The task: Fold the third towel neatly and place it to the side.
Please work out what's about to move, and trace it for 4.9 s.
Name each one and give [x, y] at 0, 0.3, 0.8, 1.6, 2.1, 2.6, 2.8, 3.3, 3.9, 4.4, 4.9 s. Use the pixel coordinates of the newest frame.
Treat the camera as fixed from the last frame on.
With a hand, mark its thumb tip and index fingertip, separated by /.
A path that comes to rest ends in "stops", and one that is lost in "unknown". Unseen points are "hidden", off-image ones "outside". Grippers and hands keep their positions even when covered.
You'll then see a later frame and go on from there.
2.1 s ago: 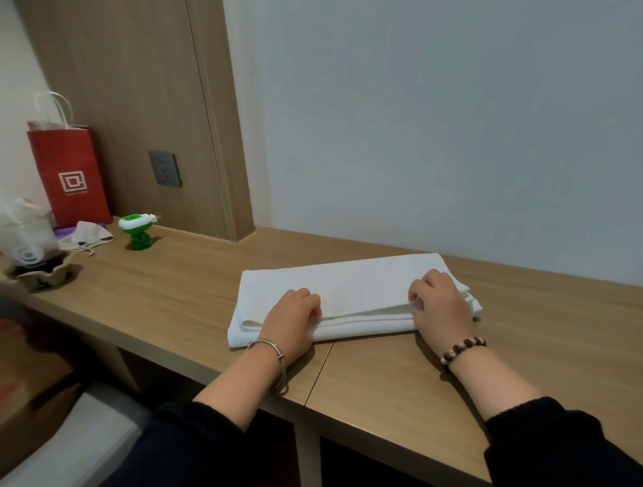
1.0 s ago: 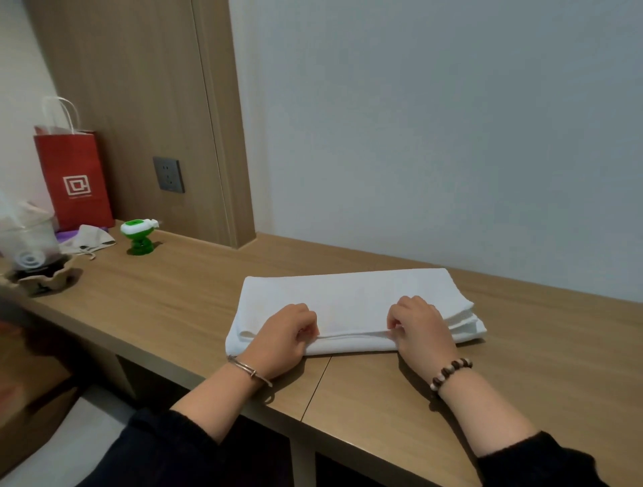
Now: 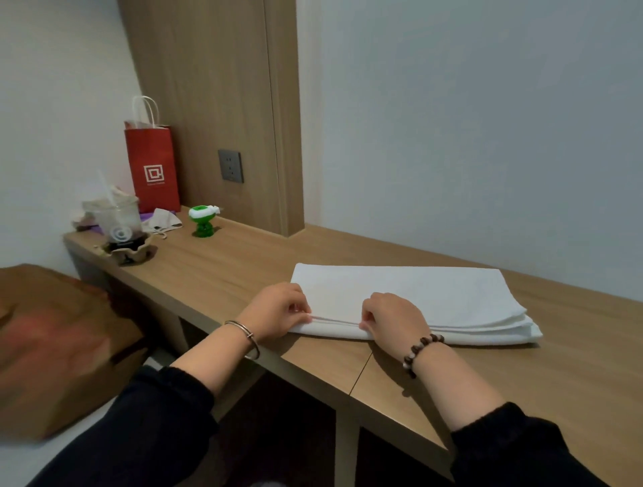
folded white towel: [407, 303] [407, 303] [402, 303] [393, 305] [401, 304] [403, 307] [402, 307] [401, 306] [366, 298] [362, 298] [354, 287]
left hand: [313, 313]/[311, 310] [294, 316]/[292, 315] [283, 327]/[289, 310] [284, 330]/[283, 317] [297, 318]/[291, 320] [294, 315]/[289, 316] [333, 320]/[329, 312] [378, 327]/[373, 323] [368, 318]/[366, 312] [407, 325]/[399, 325] [393, 297]/[382, 287]
right hand: [354, 315]/[362, 316] [335, 315]/[364, 319] [305, 312]/[305, 311] [310, 317]/[312, 321] [325, 315]/[318, 314] [388, 324]/[383, 326] [387, 323]/[382, 326] [444, 327]/[436, 330] [455, 324]/[451, 330] [486, 333]/[474, 335] [409, 359]/[396, 351]

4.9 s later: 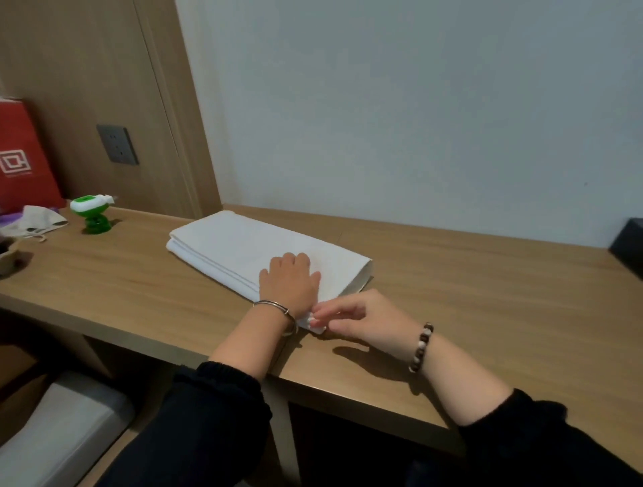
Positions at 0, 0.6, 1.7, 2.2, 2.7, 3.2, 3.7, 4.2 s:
folded white towel: [269, 263] [276, 265] [275, 268] [284, 273] stops
left hand: [314, 267]/[303, 259] [347, 287]/[342, 254] [289, 277]/[285, 254] [312, 285]/[313, 273] [313, 285]/[310, 282] [310, 281]/[306, 282] [303, 292]/[307, 295] [312, 297]/[309, 294]
right hand: [327, 325]/[314, 320] [380, 268]/[367, 267] [360, 241]/[374, 260] [350, 267]/[353, 252] [333, 299]/[342, 289] [359, 297]/[365, 303] [360, 299]/[365, 304] [370, 311]/[376, 300]

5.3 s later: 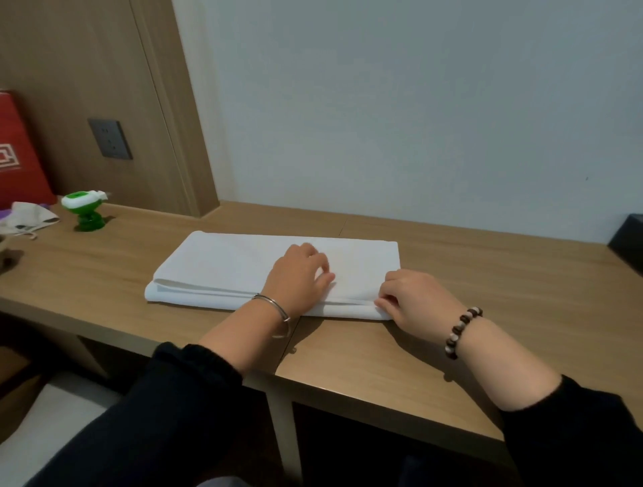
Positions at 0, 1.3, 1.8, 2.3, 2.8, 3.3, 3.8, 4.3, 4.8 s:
folded white towel: [278, 273] [307, 277] [312, 277] [316, 277] [313, 277] [310, 278] [305, 272] [306, 269] [304, 276]
left hand: [332, 269]/[325, 266] [285, 262]/[279, 243] [187, 247]/[195, 252] [189, 247]/[195, 248] [264, 269]/[261, 250] [253, 277]/[256, 253] [271, 314]/[267, 305] [265, 320]/[261, 311] [271, 331]/[276, 321]
right hand: [373, 296]/[383, 305] [326, 250]/[336, 233] [290, 261]/[294, 241] [292, 260]/[295, 240] [294, 258]/[299, 240] [343, 266]/[344, 246] [306, 312]/[306, 286] [321, 303]/[322, 299] [343, 319]/[336, 315]

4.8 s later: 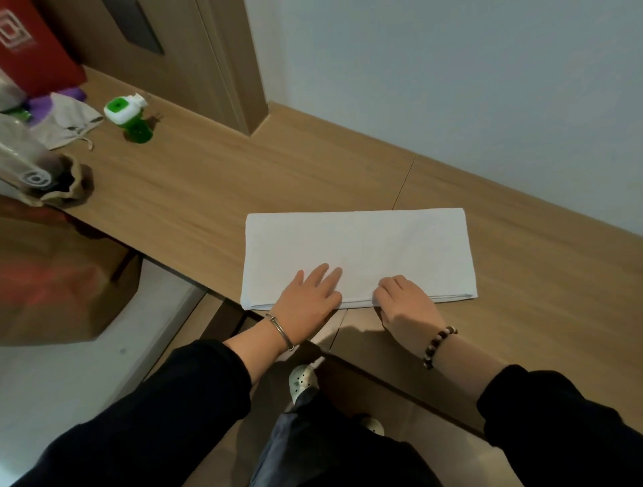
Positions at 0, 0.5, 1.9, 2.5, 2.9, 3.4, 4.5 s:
folded white towel: [359, 257] [357, 257] [16, 318] outside outside outside outside
left hand: [326, 307]/[330, 296] [327, 303]/[336, 275] outside outside outside outside outside
right hand: [387, 308]/[381, 302] [379, 299]/[363, 256] [47, 285]/[46, 277] outside outside outside outside

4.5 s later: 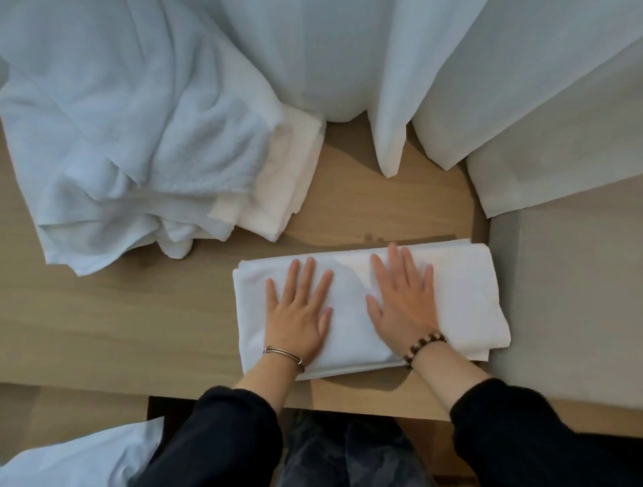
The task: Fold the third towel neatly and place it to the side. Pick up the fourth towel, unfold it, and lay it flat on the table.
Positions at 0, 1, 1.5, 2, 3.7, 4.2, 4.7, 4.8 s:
folded white towel: [370, 308] [384, 295] [384, 295] [384, 295] [384, 295] hidden hidden hidden
large crumpled white towel: [136, 131] [136, 131] [137, 135] [98, 126] hidden hidden hidden hidden
left hand: [326, 308]/[326, 272] [181, 246]/[172, 172] [123, 165]/[45, 128] [38, 102]/[27, 87] unknown
right hand: [371, 292]/[378, 251] [262, 190]/[287, 122] [154, 196]/[157, 100] [134, 121]/[134, 76] unknown

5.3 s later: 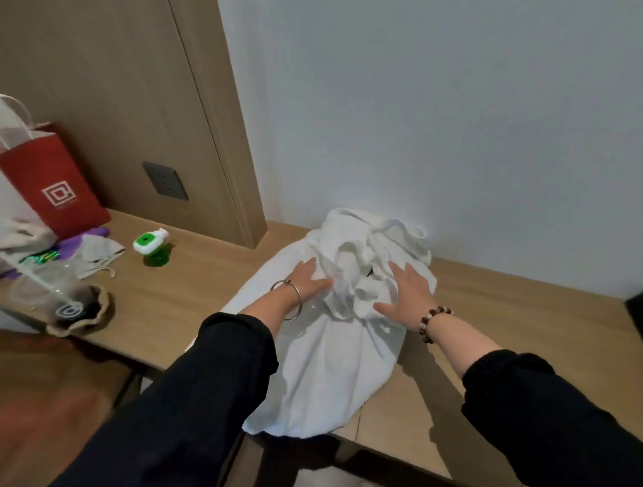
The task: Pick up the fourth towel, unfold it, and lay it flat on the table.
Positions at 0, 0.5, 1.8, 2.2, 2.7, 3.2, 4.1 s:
large crumpled white towel: [337, 316] [327, 317] [368, 346] [393, 355] [375, 334] [359, 331] [386, 355]
left hand: [330, 281]/[311, 258] [325, 363]/[314, 304] [341, 315]/[327, 302] [352, 271]/[350, 278] [342, 244]/[342, 243] [261, 209]/[233, 199] [326, 307]/[330, 286]
right hand: [372, 304]/[391, 260] [338, 300]/[312, 267] [383, 322]/[388, 292] [414, 266]/[427, 264] [370, 264]/[367, 246] [437, 252]/[428, 239] [449, 316]/[443, 299]

